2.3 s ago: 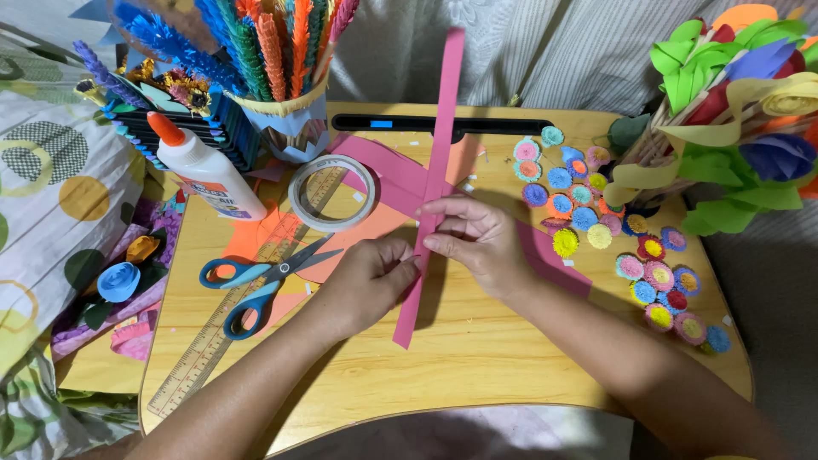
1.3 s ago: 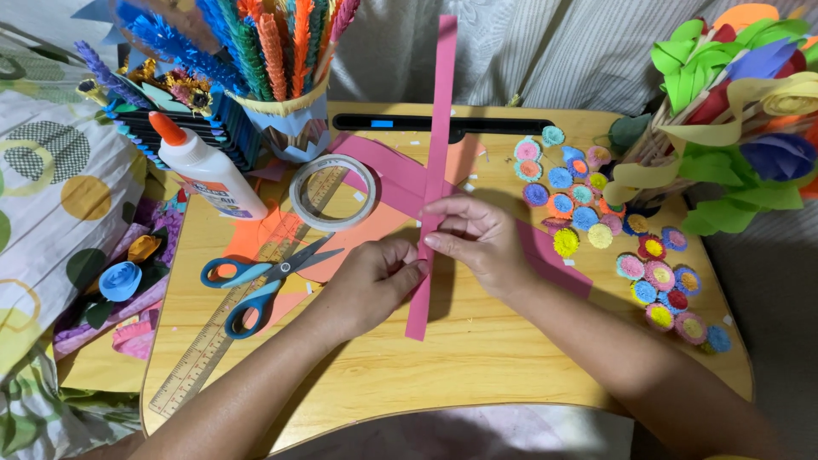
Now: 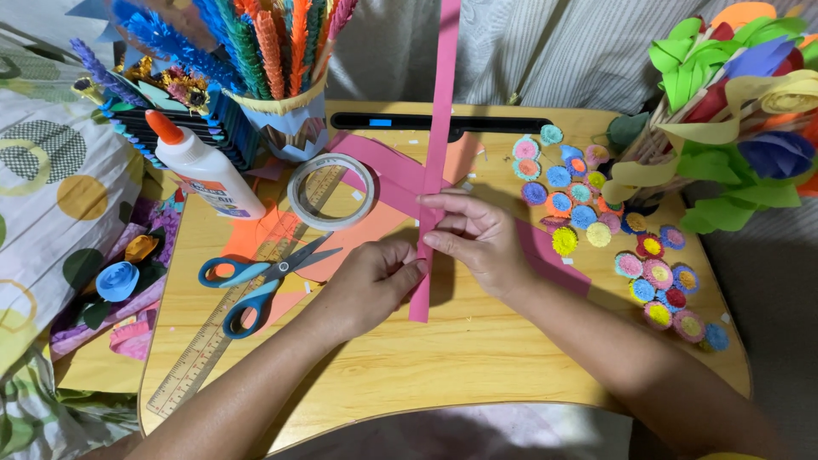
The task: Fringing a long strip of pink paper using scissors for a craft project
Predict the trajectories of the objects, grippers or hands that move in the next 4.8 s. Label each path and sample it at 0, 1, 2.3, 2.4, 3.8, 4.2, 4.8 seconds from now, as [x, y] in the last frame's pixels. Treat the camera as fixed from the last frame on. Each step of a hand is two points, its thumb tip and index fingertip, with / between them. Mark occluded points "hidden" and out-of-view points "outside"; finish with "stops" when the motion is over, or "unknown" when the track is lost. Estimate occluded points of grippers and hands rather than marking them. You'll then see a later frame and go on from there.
long pink paper strip: [437, 156] [431, 156] [437, 151] [436, 151] [440, 179] [439, 177] [436, 188]
right hand: [421, 239]/[423, 199] [418, 250]/[422, 197] [419, 246]/[425, 201] [419, 245]/[424, 211] [424, 240]/[435, 184] [420, 246]/[433, 183] [414, 248]/[415, 223]

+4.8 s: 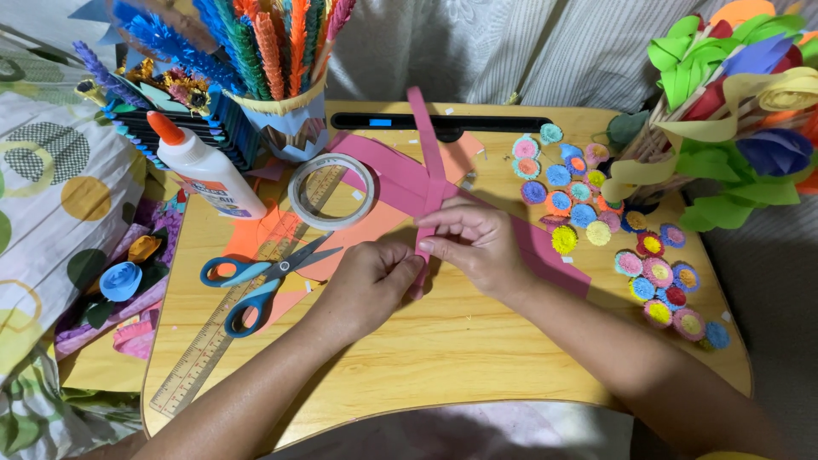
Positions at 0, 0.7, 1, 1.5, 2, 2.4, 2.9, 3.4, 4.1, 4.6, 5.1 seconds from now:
long pink paper strip: [436, 187] [434, 180] [436, 179] [435, 178] [456, 185] [479, 181] [550, 256] [530, 286] [554, 278] [556, 277] [562, 260]
blue-handled scissors: [272, 271] [272, 271] [272, 271] [272, 271] [272, 271] [272, 271] [272, 271] [272, 271] [270, 273] [304, 267] [426, 224]
left hand: [420, 261]/[423, 290] [416, 256]/[415, 289] [423, 256]/[414, 283] [429, 285]/[415, 283] [422, 283]/[414, 292] [362, 303]/[367, 306] [369, 245]/[365, 251] [406, 253]/[405, 260] [246, 304]/[245, 298] [287, 298]/[294, 284] [438, 255]/[433, 218]
right hand: [414, 246]/[415, 222] [418, 246]/[419, 201] [419, 244]/[419, 198] [417, 245]/[419, 198] [442, 213]/[450, 185] [496, 173]/[516, 163] [419, 270]/[431, 258] [421, 258]/[426, 251] [434, 225]/[426, 217] [438, 223]/[436, 199] [460, 202]/[460, 186]

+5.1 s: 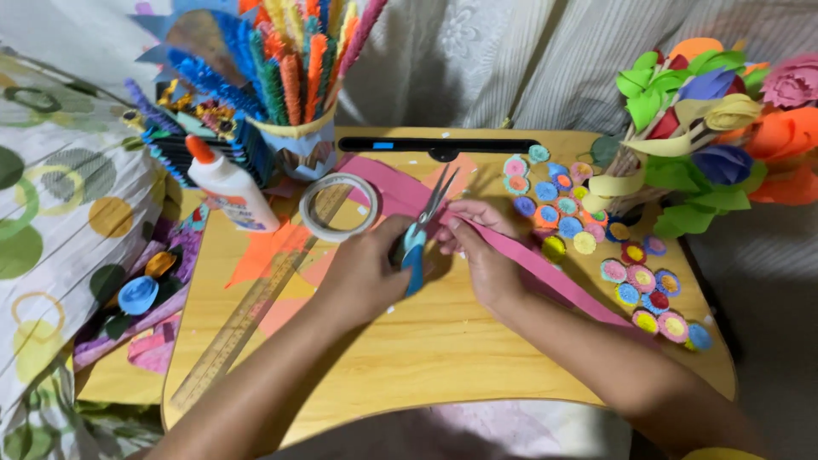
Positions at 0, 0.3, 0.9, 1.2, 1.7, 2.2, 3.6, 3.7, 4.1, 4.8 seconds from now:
long pink paper strip: [543, 271] [550, 249] [534, 229] [522, 224] [511, 215] stops
blue-handled scissors: [417, 235] [426, 237] [408, 227] [390, 233] [386, 234] [394, 231] stops
left hand: [429, 265]/[424, 234] [409, 288]/[410, 247] [399, 287]/[404, 253] [396, 285]/[389, 265] [396, 282]/[393, 244] [398, 283]/[398, 251] [393, 292]/[402, 258] stops
right hand: [450, 220]/[449, 207] [444, 212]/[448, 199] [440, 214]/[450, 202] [433, 213]/[443, 202] [421, 214]/[427, 197] [426, 217]/[433, 200] stops

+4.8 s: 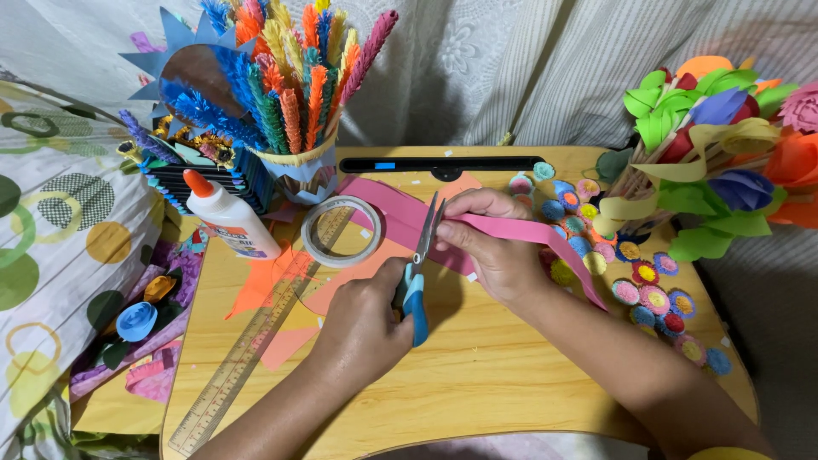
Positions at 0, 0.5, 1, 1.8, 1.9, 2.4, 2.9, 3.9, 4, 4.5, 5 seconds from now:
long pink paper strip: [534, 231] [533, 232] [531, 236] [530, 238] [529, 238] [530, 241] [530, 244] stops

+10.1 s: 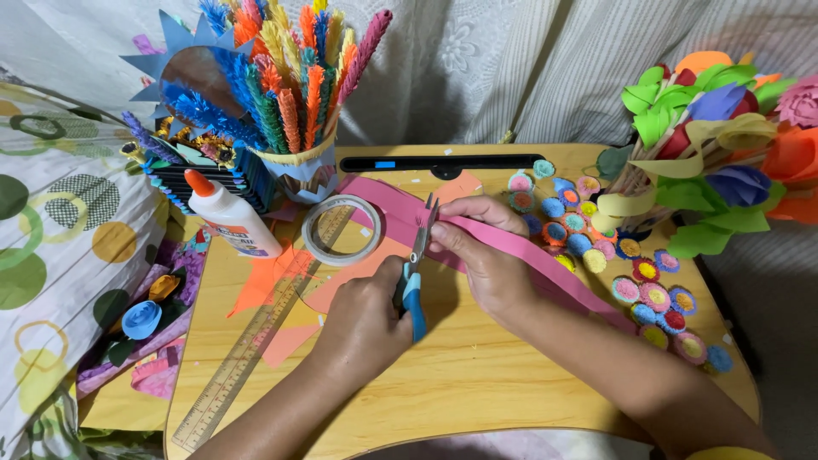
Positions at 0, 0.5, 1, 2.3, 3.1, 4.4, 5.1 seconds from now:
long pink paper strip: [527, 252] [526, 248] [526, 248] [519, 240] [519, 236] [533, 246] [523, 242]

